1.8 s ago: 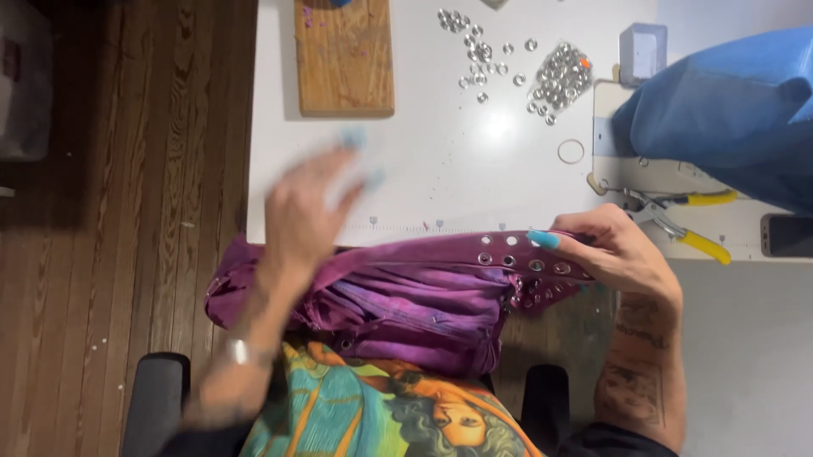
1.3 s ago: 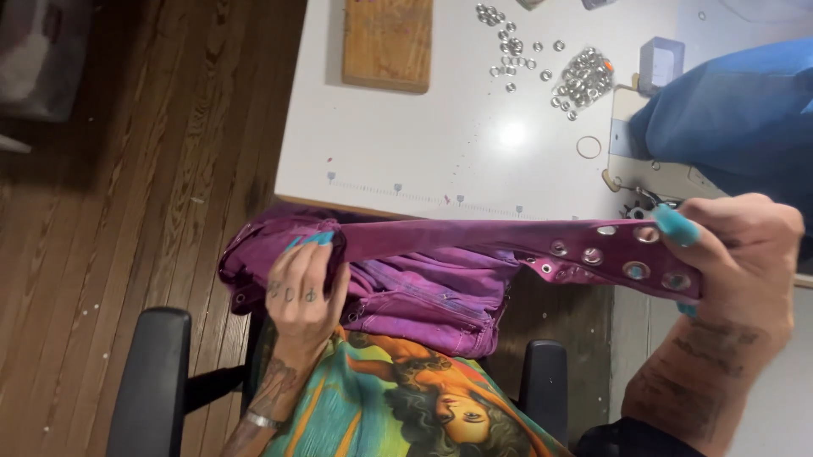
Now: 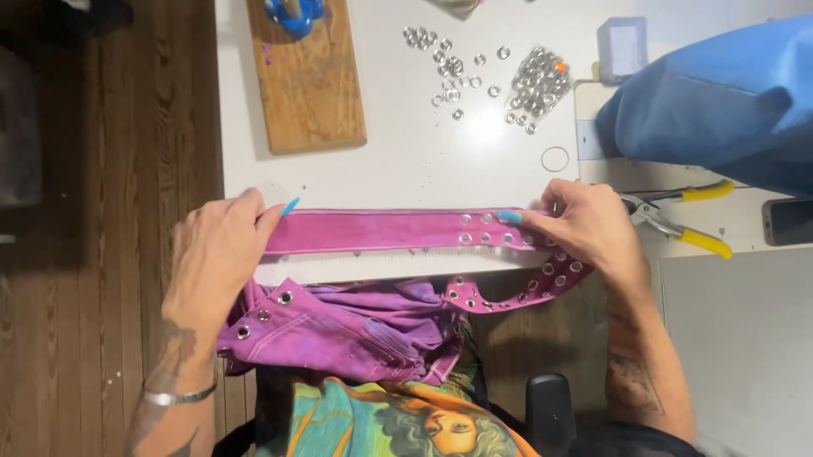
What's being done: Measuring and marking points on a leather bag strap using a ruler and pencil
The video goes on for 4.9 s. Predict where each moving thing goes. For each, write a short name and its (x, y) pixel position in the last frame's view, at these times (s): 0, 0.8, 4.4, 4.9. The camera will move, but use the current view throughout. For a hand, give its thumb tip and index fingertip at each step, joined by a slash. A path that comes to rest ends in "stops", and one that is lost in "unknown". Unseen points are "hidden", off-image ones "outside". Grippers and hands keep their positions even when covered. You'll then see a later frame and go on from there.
purple bag with eyelet strap: (400, 231) (382, 241) (389, 233) (389, 233)
left hand: (281, 210)/(249, 233) (340, 262)/(356, 218) unknown
right hand: (514, 222)/(546, 219) (413, 273)/(391, 229) outside unknown

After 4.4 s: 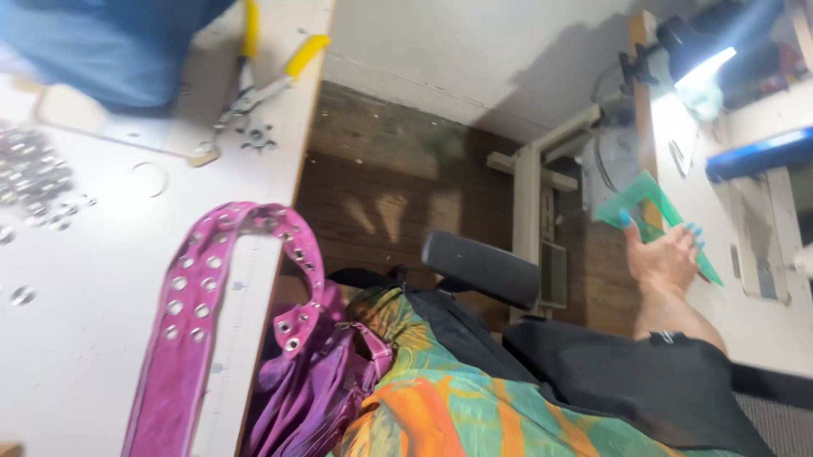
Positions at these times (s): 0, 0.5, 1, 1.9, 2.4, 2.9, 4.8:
green triangular ruler: (648, 209) hidden hidden hidden hidden (291, 377) (222, 409)

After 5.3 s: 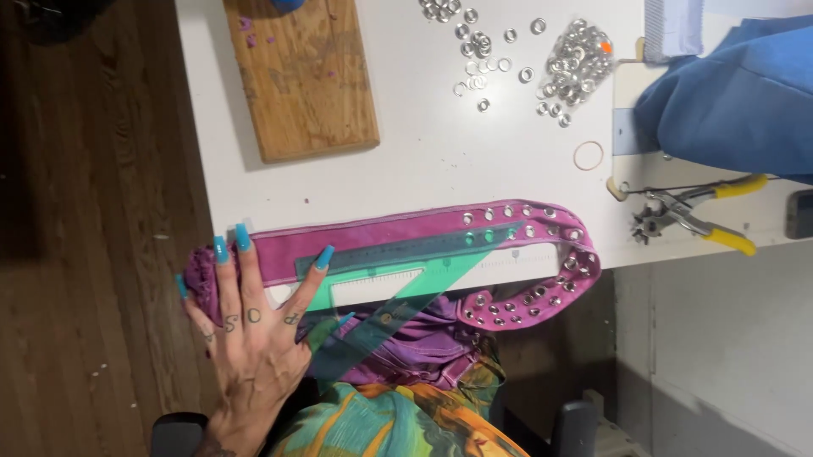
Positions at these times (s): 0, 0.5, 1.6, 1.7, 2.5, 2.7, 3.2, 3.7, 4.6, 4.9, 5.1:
green triangular ruler: (387, 298) (390, 307) (386, 295) (369, 305) (365, 297) (340, 296) (332, 291) (330, 286) (324, 291) stops
orange striped pencil: hidden (702, 411) hidden hidden (585, 249) (576, 233) (551, 243) (548, 241) (546, 247) stops
left hand: (268, 311)/(324, 253) (289, 322)/(329, 261) (378, 341)/(364, 284) (315, 313)/(294, 276) (404, 303)/(461, 268) (391, 308)/(434, 278) (385, 306)/(423, 266) (389, 297)/(416, 265) (370, 295)/(408, 264) (380, 293)/(402, 264) (379, 294)/(404, 265)

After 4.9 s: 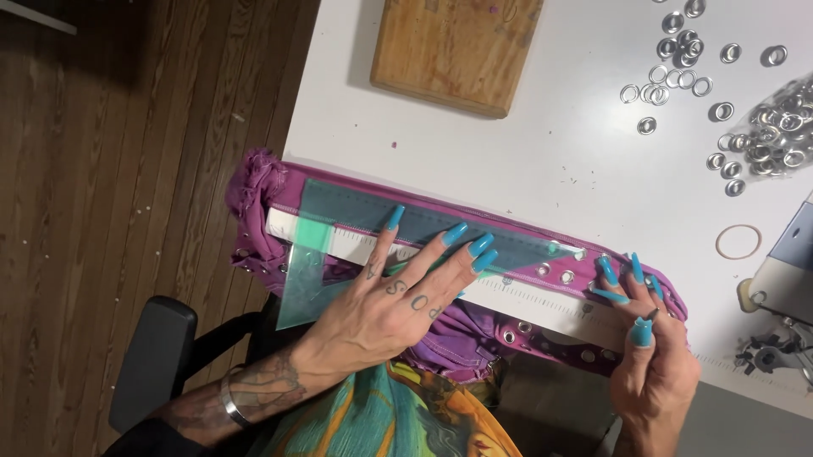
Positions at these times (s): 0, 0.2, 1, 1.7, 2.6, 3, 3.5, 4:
green triangular ruler: (381, 254) (376, 253) (360, 260) (374, 254) (367, 268) (368, 269) (372, 262) (378, 260)
orange striped pencil: (645, 325) (649, 324) (468, 217) (554, 315) (543, 322) (551, 318) (552, 318) (659, 322)
left hand: (437, 282)/(477, 264) (436, 283)/(479, 266) (431, 299)/(462, 273) (391, 280)/(447, 264) (306, 208)/(336, 173) (294, 199)/(318, 169) (426, 339)/(436, 290) (376, 293)/(435, 279)
right hand: (645, 328)/(622, 305) (648, 327)/(620, 305) (481, 229)/(472, 225) (568, 313)/(544, 272) (554, 320)/(541, 286) (558, 317)/(546, 285) (560, 315)/(545, 282) (660, 326)/(635, 321)

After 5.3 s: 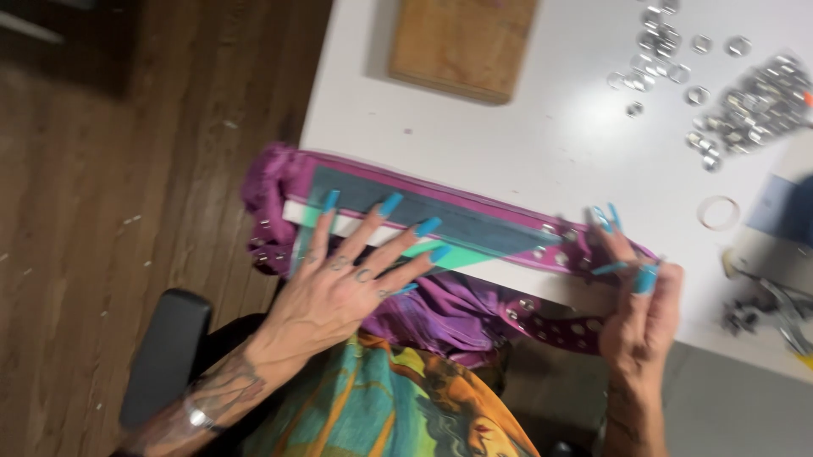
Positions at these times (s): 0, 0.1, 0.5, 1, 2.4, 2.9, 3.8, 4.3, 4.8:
orange striped pencil: (645, 273) (643, 277) (638, 273) (645, 273) (675, 282) outside (647, 287) (621, 239) (609, 232)
left hand: (364, 272)/(434, 253) (354, 270)/(432, 255) (366, 273)/(430, 253) (362, 265)/(439, 249) (374, 263)/(444, 251) (391, 264)/(446, 252) (399, 263)/(451, 248) stops
right hand: (644, 279)/(629, 284) (642, 278)/(621, 275) (639, 277)/(620, 276) (644, 277)/(624, 274) (682, 274)/(661, 258) outside (640, 283)/(653, 279) (630, 228)/(613, 234) (616, 221)/(600, 227)

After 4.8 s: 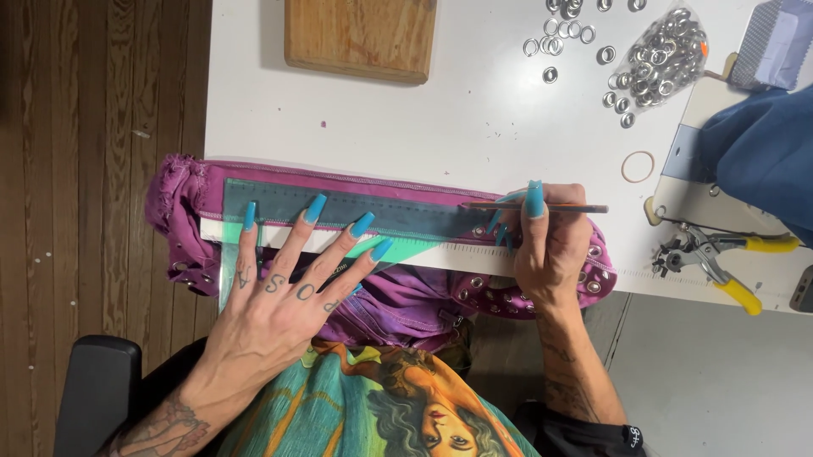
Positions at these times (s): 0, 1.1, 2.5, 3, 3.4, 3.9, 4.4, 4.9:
green triangular ruler: (311, 235) (313, 238) (316, 238) (318, 239) (316, 235) (325, 242) (288, 274) (292, 249)
orange striped pencil: (533, 207) (560, 199) (589, 195) (586, 191) stops
left hand: (332, 272)/(379, 248) (306, 276)/(377, 256) (289, 304)/(378, 257) (288, 286)/(377, 256) (310, 279)/(377, 250) (328, 280)/(374, 253) (327, 331)/(338, 291) (319, 292)/(342, 264)
right hand: (538, 195)/(526, 202) (572, 188)/(554, 194) (609, 185)/(589, 195) (602, 180)/(590, 193) (601, 177)/(586, 186) stops

